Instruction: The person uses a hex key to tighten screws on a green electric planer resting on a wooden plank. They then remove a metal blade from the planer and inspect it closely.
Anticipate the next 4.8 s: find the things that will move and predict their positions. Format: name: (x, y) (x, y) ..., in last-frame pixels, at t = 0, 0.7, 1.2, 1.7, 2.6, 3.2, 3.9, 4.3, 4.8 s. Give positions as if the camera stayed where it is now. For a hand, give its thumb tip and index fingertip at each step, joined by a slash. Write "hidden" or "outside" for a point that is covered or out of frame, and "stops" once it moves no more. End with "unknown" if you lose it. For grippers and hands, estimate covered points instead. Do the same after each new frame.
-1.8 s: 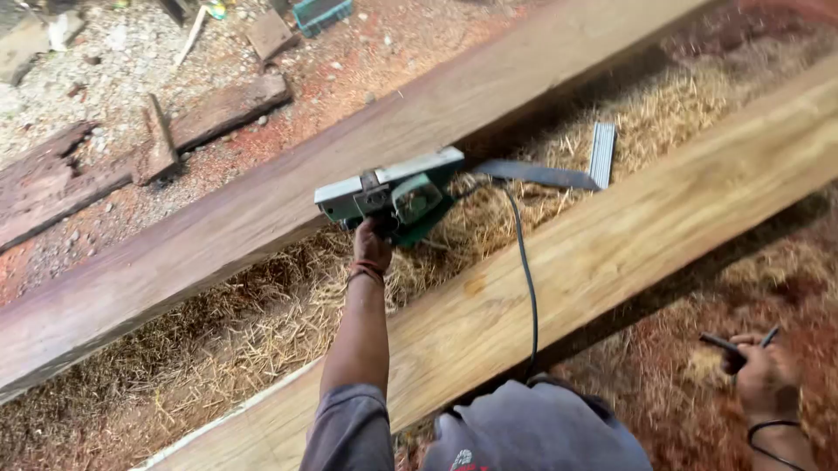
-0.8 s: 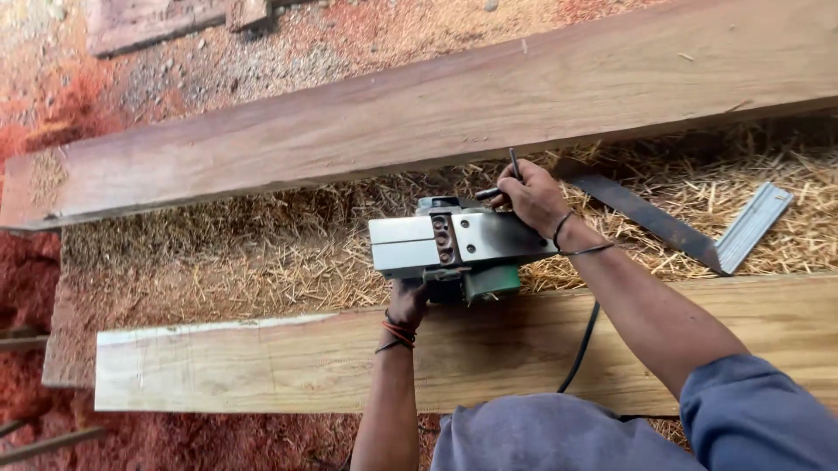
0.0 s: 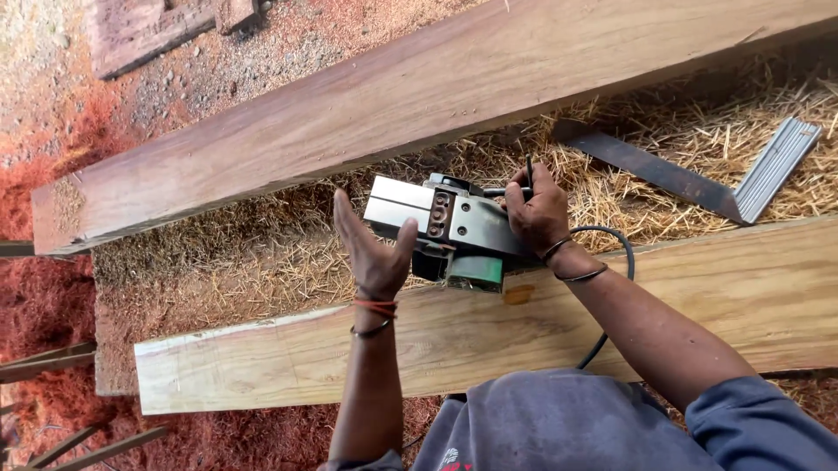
green electric planer: (452, 233) (460, 231) (465, 233) (468, 242) (456, 240) (459, 230) (452, 229) (455, 230) (450, 241)
T-handle hex wrench: (515, 188) (509, 195) (510, 190) (506, 183) (470, 181) (457, 177) (454, 175) (453, 174) (452, 181)
left hand: (413, 215)/(344, 188) (444, 235)/(378, 189) (440, 232)/(384, 192) (459, 236)/(387, 210) (430, 253)/(433, 216) (433, 245)/(436, 213) (431, 245)/(438, 210) (434, 247)/(440, 210) (428, 246)/(433, 215)
right hand: (514, 185)/(515, 185) (510, 190)/(510, 188) (511, 185)/(513, 182) (505, 184)/(508, 179) (467, 177)/(474, 174) (460, 173)/(470, 189) (453, 177)/(463, 175) (451, 167)/(468, 171) (452, 176)/(461, 174)

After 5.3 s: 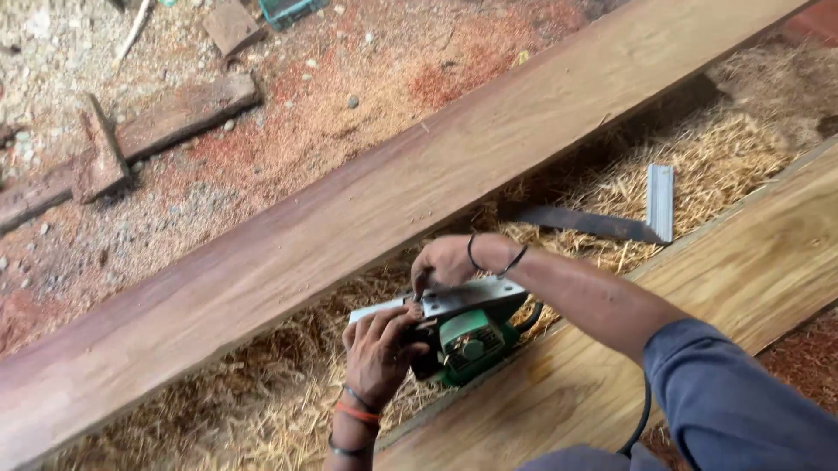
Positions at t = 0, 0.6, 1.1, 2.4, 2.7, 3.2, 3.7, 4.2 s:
right hand: (443, 277)/(421, 295) (409, 268)/(431, 271) (420, 265)/(433, 274) (414, 276)/(422, 278) (417, 278)/(425, 286) (410, 276)/(417, 274) (407, 279)/(417, 274) (412, 285)/(412, 281)

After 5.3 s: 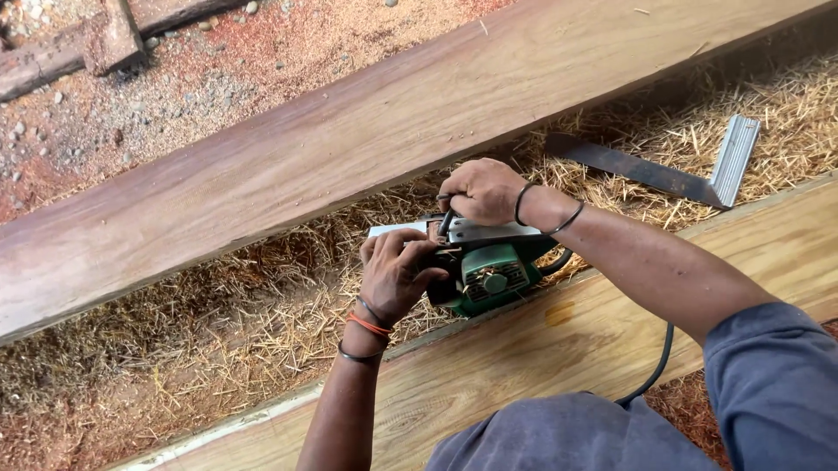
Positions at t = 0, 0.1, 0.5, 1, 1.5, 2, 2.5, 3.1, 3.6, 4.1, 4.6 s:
T-handle hex wrench: (448, 216) (448, 218) (470, 179) (450, 214) (449, 218) (448, 218) (446, 215) (447, 218) (518, 195) (527, 180) (527, 180)
right hand: (456, 203)/(458, 207) (456, 202)/(457, 205) (479, 178)/(474, 182) (460, 203)/(474, 214) (457, 209)/(471, 226) (453, 215)/(465, 217) (441, 217)/(453, 208) (469, 203)/(436, 226) (523, 191)/(531, 191) (444, 240)/(451, 244) (443, 248)/(451, 250)

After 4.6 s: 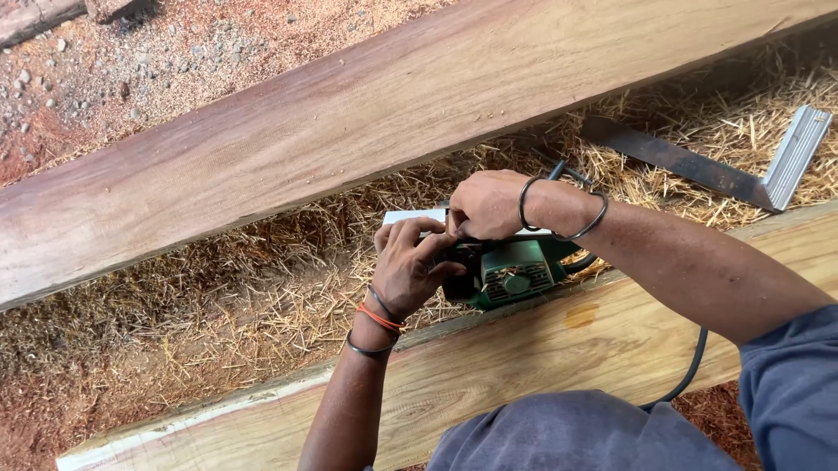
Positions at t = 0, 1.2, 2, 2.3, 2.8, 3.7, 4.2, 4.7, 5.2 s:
right hand: (462, 236)/(471, 237) (464, 223)/(469, 226) (464, 216)/(468, 220) (464, 205)/(469, 210) (464, 224)/(465, 231) (465, 219)/(465, 226) (459, 218)/(465, 223) (476, 219)/(468, 221) (467, 221)/(465, 225)

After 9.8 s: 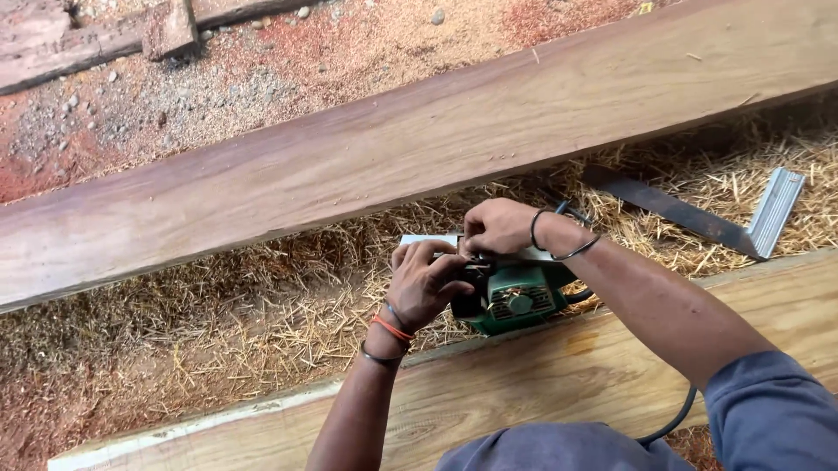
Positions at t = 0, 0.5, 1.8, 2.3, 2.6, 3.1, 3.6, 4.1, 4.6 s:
small metal screw: hidden hidden hidden hidden hidden hidden hidden (469, 249) (548, 164)
right hand: (470, 245)/(471, 245) (473, 244)/(476, 244) (477, 248)/(473, 244) (477, 243)/(472, 242) (475, 241)/(473, 239) (471, 249)/(473, 246) (471, 252)/(477, 249) (471, 247)/(473, 243) (553, 179)/(554, 166)

